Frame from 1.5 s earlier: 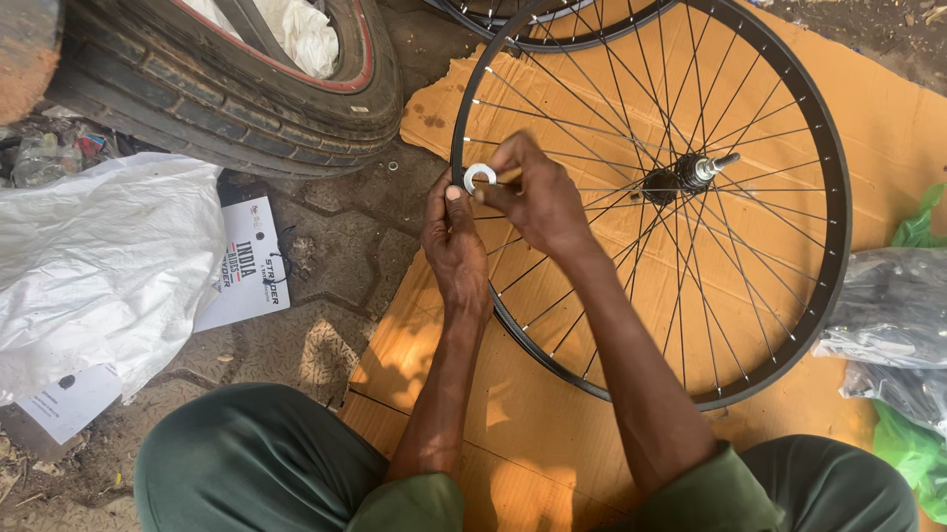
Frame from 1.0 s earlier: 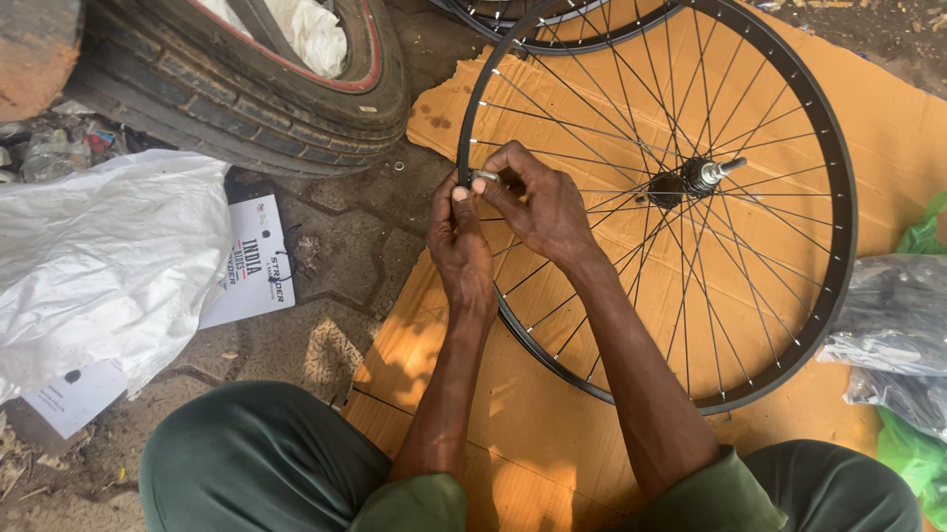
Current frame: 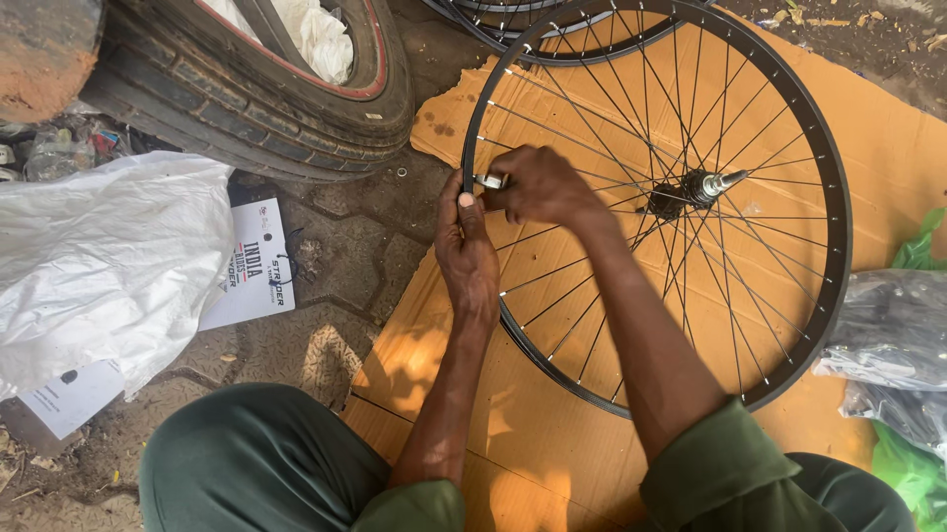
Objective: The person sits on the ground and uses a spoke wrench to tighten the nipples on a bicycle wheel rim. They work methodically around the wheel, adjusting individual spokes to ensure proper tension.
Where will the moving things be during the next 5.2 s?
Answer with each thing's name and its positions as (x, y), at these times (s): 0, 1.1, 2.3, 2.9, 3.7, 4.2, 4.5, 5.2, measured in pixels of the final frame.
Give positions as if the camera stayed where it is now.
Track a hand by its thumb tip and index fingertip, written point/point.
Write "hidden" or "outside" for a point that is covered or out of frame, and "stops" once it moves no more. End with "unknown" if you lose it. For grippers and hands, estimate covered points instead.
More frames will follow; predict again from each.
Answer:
round silver spoke wrench: (493, 180) (484, 185) (480, 185) (485, 181) (499, 205) (487, 205) stops
left hand: (464, 193)/(466, 169) (462, 196)/(463, 174) (457, 195)/(461, 172) (460, 195)/(465, 172) (455, 193)/(466, 206) (455, 193)/(461, 215) stops
right hand: (482, 204)/(490, 193) (480, 198)/(486, 177) (477, 207)/(477, 183) (477, 201)/(487, 192) (501, 221)/(493, 186) (484, 224)/(493, 198) (489, 222)/(498, 197) (486, 213)/(494, 193)

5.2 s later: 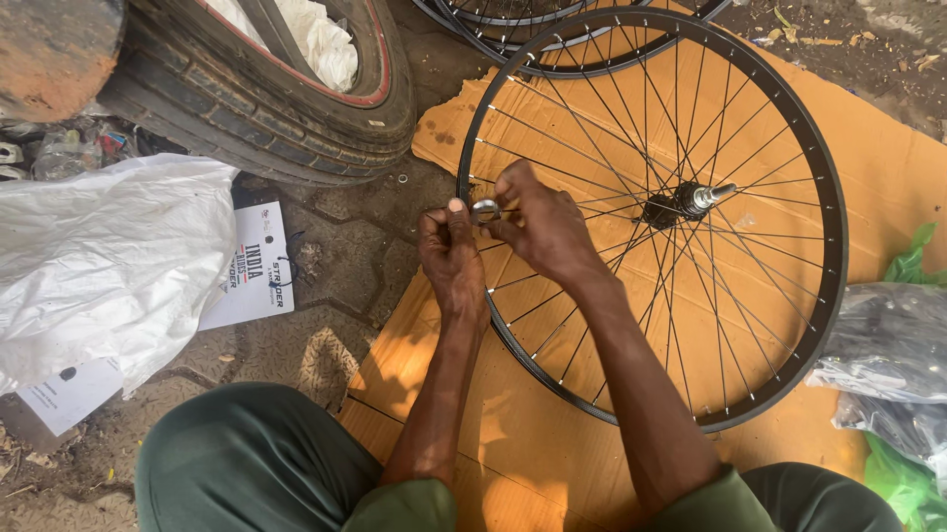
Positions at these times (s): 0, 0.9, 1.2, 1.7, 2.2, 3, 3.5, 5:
round silver spoke wrench: (485, 211) (485, 213) (485, 209) (504, 237) (490, 197) (483, 191) (486, 190) (484, 224)
left hand: (453, 201)/(462, 226) (455, 200)/(462, 223) (461, 202)/(466, 221) (467, 195)/(472, 209) (466, 195)/(466, 177) (461, 197)/(466, 181) (462, 200)/(466, 184) (447, 197)/(452, 233)
right hand: (485, 222)/(493, 203) (482, 233)/(489, 209) (487, 232)/(496, 219) (504, 255)/(495, 221) (489, 215)/(491, 192) (483, 208)/(488, 189) (479, 213)/(490, 188) (482, 241)/(497, 221)

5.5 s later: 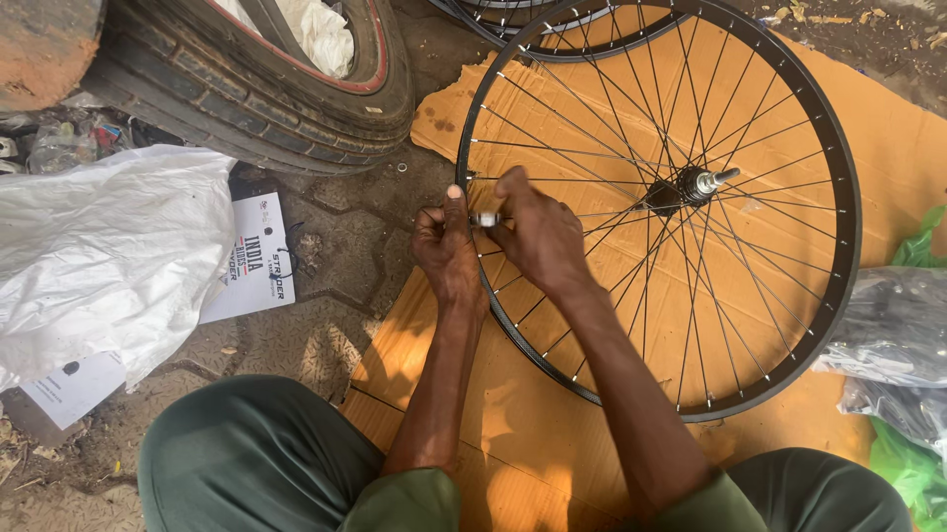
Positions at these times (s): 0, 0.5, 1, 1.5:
round silver spoke wrench: (485, 219) (478, 218) (482, 219) (491, 173)
left hand: (450, 189)/(453, 227) (450, 188)/(454, 226) (448, 192)/(455, 224) (462, 187)/(466, 174)
right hand: (488, 229)/(500, 204) (484, 241)/(495, 232) (479, 240)/(488, 217) (486, 193)/(490, 150)

